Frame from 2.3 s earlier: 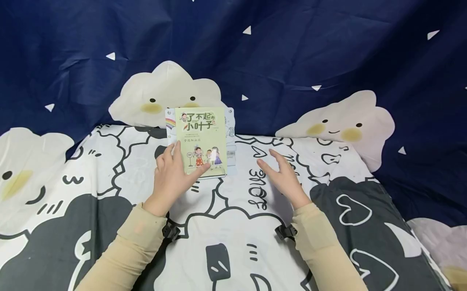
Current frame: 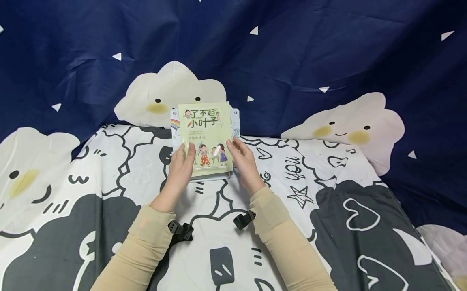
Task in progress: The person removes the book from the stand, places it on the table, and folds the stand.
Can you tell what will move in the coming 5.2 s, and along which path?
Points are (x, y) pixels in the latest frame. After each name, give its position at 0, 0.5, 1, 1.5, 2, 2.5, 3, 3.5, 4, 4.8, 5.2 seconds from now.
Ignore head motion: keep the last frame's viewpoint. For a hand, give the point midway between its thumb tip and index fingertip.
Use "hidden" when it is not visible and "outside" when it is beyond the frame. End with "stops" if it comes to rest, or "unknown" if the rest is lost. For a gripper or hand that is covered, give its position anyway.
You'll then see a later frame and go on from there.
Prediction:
light green children's book: (206, 138) (207, 133) (210, 127) (213, 123) (221, 126) (227, 131) (241, 137) (255, 149) (263, 159) (290, 167) (298, 172)
left hand: (193, 142) (194, 140) (196, 140) (195, 140) (201, 141) (206, 142) (218, 150) (231, 158) (241, 163) (271, 166) (279, 171)
right hand: (236, 139) (237, 136) (241, 133) (245, 132) (253, 137) (259, 142) (275, 145) (290, 151) (296, 155) (318, 162) (324, 167)

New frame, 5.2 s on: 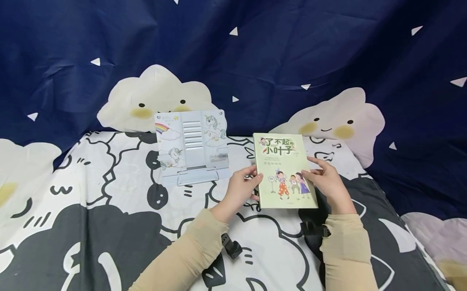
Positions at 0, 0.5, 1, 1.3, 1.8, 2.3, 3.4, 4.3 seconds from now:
light green children's book: (284, 169) (289, 174) (297, 180) (303, 182) (307, 187) (308, 189) stops
left hand: (266, 169) (273, 177) (282, 186) (289, 190) (300, 196) (304, 198) (292, 182) (256, 165)
right hand: (310, 163) (315, 170) (326, 177) (332, 179) (334, 183) (335, 187) (330, 168) (303, 156)

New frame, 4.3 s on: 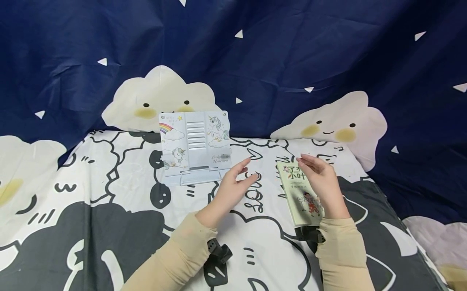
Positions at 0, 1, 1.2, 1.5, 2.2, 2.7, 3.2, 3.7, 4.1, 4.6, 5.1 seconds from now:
pale blue unicorn book stand: (196, 148) (196, 148) (196, 148) (196, 148) (196, 148) (196, 147) (197, 147) (207, 149) (212, 151) (217, 154) (218, 155)
left hand: (259, 166) (217, 154) (209, 151) (194, 145) (171, 141) (168, 149) (170, 151) (175, 151) (177, 150) (183, 150) (184, 152)
right hand: (305, 157) (284, 164) (281, 166) (276, 167) (256, 155) (242, 154) (240, 156) (248, 160) (251, 164) (254, 171) (254, 173)

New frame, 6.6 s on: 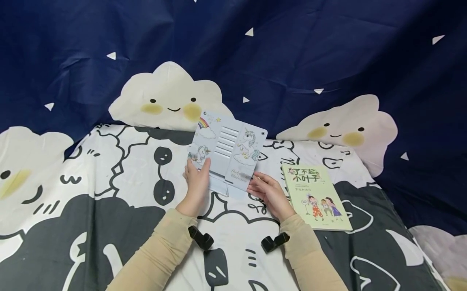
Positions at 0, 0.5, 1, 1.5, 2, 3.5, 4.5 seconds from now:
left hand: (203, 158) (200, 156) (205, 164) (210, 168) stops
right hand: (258, 176) (254, 180) (253, 180) (252, 181) (252, 182) (249, 186) (246, 185)

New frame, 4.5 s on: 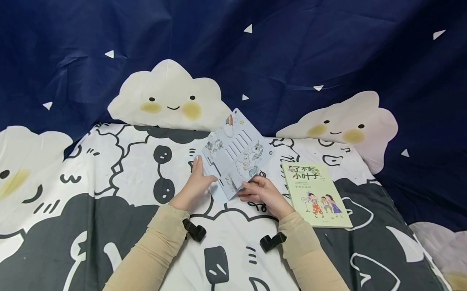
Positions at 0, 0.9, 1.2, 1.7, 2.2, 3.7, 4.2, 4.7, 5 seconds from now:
pale blue unicorn book stand: (233, 158) (235, 167) (236, 168) (237, 168) (234, 167) (217, 168) (211, 168) stops
left hand: (213, 165) (212, 168) (213, 167) (220, 160) (239, 159) (207, 135) (184, 128) (191, 132) (196, 132)
right hand: (246, 183) (234, 193) (234, 192) (250, 183) (258, 172) (225, 185) (249, 168) (239, 187) (238, 189)

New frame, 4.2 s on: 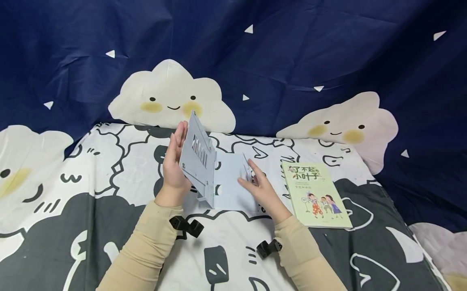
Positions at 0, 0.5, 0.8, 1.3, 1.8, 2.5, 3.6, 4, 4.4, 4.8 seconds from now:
pale blue unicorn book stand: (212, 168) (211, 168) (213, 168) (218, 167) (224, 166) (229, 163) (238, 167) (241, 170) (243, 172) (245, 174)
left hand: (184, 128) (192, 132) (196, 131) (212, 139) (231, 149) (246, 159) (258, 179) (257, 184) (255, 190) (253, 194)
right hand: (249, 168) (239, 187) (238, 189) (232, 181) (237, 171) (248, 165) (264, 155) (270, 158) (274, 162) (277, 165)

